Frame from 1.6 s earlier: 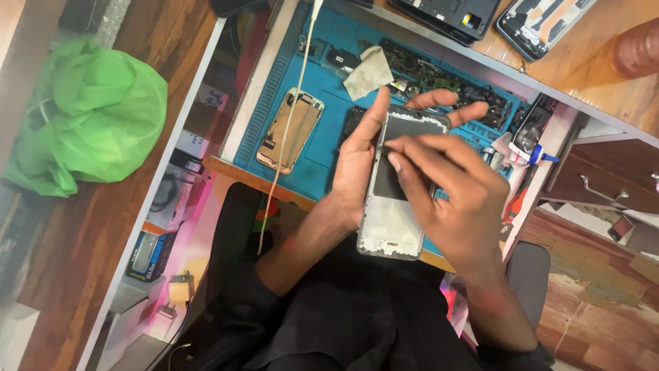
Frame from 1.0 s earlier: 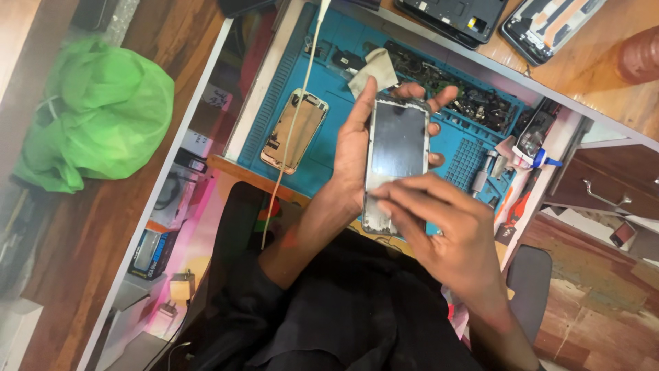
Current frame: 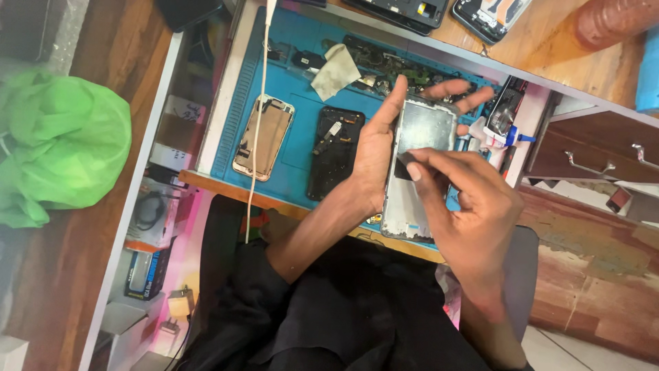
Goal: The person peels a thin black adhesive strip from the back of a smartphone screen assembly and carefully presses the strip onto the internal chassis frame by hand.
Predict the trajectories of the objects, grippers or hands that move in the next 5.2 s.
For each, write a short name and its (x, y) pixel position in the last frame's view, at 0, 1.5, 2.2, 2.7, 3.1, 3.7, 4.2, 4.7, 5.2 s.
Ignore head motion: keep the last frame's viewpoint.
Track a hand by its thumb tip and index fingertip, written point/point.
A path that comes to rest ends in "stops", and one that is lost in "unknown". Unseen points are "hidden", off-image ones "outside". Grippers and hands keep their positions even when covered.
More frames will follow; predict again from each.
silver and black phone chassis frame: (418, 171) (395, 180) (395, 184) (389, 181) (389, 187) (392, 191) (379, 181) (382, 172) (380, 165)
small thin black strip: (406, 159) (375, 151) (376, 161) (368, 157) (372, 150) (379, 140) hidden hidden hidden
left hand: (398, 75)/(453, 95) (371, 88)/(437, 100) (371, 90)/(423, 113) (363, 92)/(413, 118) (363, 98)/(405, 126) (359, 97)/(423, 118) (345, 92)/(405, 107) (347, 85)/(378, 117) (351, 79)/(372, 108)
right hand: (412, 169)/(420, 150) (389, 157)/(390, 142) (386, 167)/(386, 149) (380, 168)/(378, 153) (375, 171)/(376, 156) (385, 146)/(393, 129) (362, 200)/(358, 181) (366, 213)/(360, 195) (367, 222)/(358, 204)

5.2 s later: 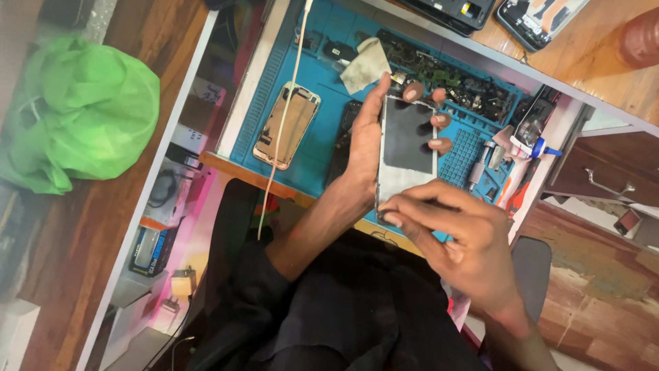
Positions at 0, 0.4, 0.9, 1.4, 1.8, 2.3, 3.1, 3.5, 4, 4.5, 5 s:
silver and black phone chassis frame: (407, 165) (404, 166) (405, 169) (405, 170) (401, 202) (401, 169) (406, 168) (421, 173) (425, 176) (421, 177) (418, 175)
small thin black strip: hidden hidden hidden hidden hidden (460, 143) (470, 144) (428, 154) (362, 170) stops
left hand: (385, 75)/(405, 106) (384, 72)/(407, 105) (389, 79)/(409, 111) (397, 76)/(431, 102) (438, 111)/(463, 90) (426, 208)/(423, 123) (273, 133)/(402, 102) (339, 134)/(392, 167) (362, 134)/(424, 142) (365, 143)/(420, 150) (363, 143)/(401, 153)
right hand: (393, 221)/(386, 202) (395, 227)/(383, 213) (392, 228)/(384, 212) (410, 209)/(401, 199) (460, 175)/(452, 167) (466, 153)/(460, 139) (480, 148)/(475, 136) (462, 167)/(473, 146) (371, 180)/(375, 157) stops

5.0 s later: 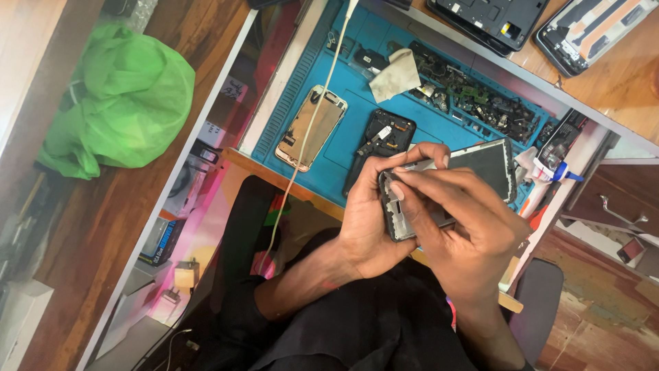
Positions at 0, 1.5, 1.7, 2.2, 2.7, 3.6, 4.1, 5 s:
silver and black phone chassis frame: (448, 190) (448, 217) (452, 219) (457, 219) (454, 219) (445, 208) (449, 205) (455, 202)
small thin black strip: (390, 177) hidden hidden hidden hidden hidden hidden (407, 178)
left hand: (394, 152)/(433, 166) (411, 175)/(441, 183) (415, 174)/(447, 180) (418, 171)/(448, 181) (417, 175)/(448, 184) (415, 160)/(418, 179) (418, 156)/(424, 172) (417, 155)/(430, 171)
right hand: (400, 188)/(410, 169) (411, 214)/(402, 204) (415, 220)/(405, 209) (416, 202)/(426, 184) (402, 210)/(407, 191) (390, 235)/(386, 220) (401, 232)/(395, 216) (414, 190)/(423, 168)

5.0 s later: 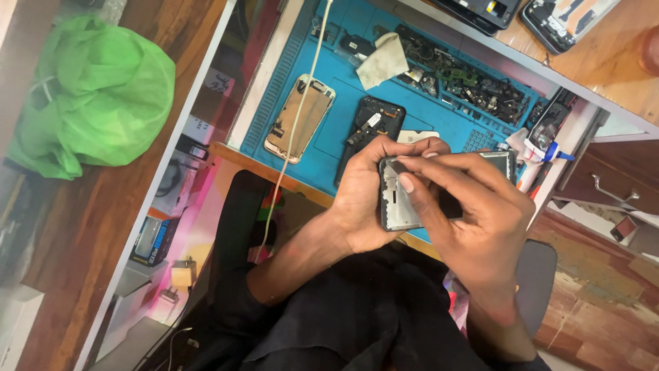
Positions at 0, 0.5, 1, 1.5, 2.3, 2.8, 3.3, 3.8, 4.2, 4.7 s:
silver and black phone chassis frame: (447, 191) (446, 190) (445, 190) (441, 192) (445, 195) (439, 197) (441, 192) (440, 202) (439, 195) (444, 193)
left hand: (408, 143)/(422, 159) (409, 144)/(425, 156) (409, 143)/(426, 155) (403, 150)/(424, 162) (410, 150)/(438, 160) (412, 147)/(418, 165) (413, 142)/(418, 163) (413, 153)/(416, 170) (414, 147)/(419, 166) (418, 144)/(421, 165)
right hand: (405, 179)/(413, 156) (398, 177)/(408, 156) (399, 177)/(409, 155) (389, 183)/(393, 164) (396, 181)/(408, 162) (390, 219)/(387, 203) (393, 220)/(392, 204) (399, 236)/(392, 221) (401, 219)/(399, 204) (397, 224)/(395, 210)

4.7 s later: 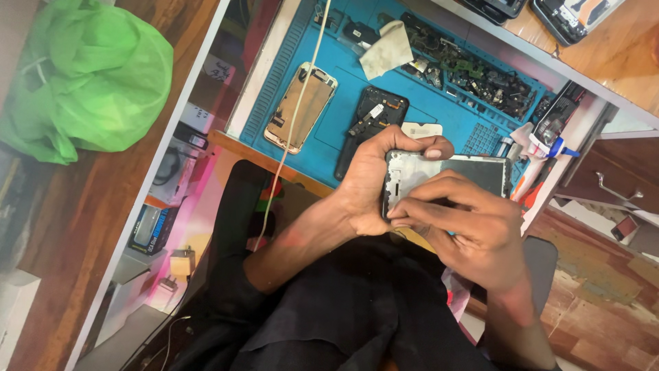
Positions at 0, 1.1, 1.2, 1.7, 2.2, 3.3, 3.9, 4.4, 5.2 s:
silver and black phone chassis frame: (446, 187) (437, 195) (436, 191) (446, 186) (444, 187) (437, 157) (391, 140) (410, 171) (413, 184)
small thin black strip: hidden hidden hidden hidden hidden hidden hidden (480, 161) (416, 115)
left hand: (420, 136)/(423, 158) (410, 143)/(414, 159) (410, 141)/(415, 157) (423, 132)/(425, 154) (421, 135)/(423, 155) (345, 77)/(438, 100) (337, 115)/(416, 113) (357, 134)/(402, 92) (383, 149)/(405, 110)
right hand: (398, 218)/(395, 203) (393, 224)/(382, 208) (397, 220)/(386, 206) (399, 212)/(400, 195) (411, 212)/(398, 205) (502, 158)/(502, 176) (463, 166)/(455, 178) (481, 159)/(489, 142) (421, 125)/(435, 110)

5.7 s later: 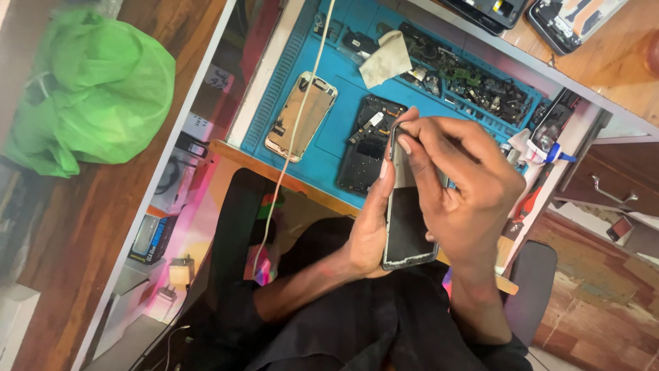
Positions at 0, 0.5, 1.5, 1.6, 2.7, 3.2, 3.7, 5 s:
silver and black phone chassis frame: (414, 194) (415, 203) (422, 207) (424, 209) (426, 219) (420, 218) (428, 233) (421, 224)
small thin black strip: (401, 132) hidden hidden hidden (453, 153) (439, 149) hidden hidden
left hand: (384, 162)/(416, 138) (386, 165)/(435, 161) (398, 167)/(446, 156) (399, 170)/(449, 163) (399, 175)/(447, 171) (400, 177)/(443, 153) (415, 190)/(466, 189) (403, 175)/(450, 161)
right hand: (407, 134)/(416, 120) (407, 146)/(412, 131) (422, 146)/(432, 134) (425, 147)/(432, 133) (453, 160)/(466, 139) (440, 157)/(456, 144) (444, 174)/(457, 159) (429, 175)/(440, 157)

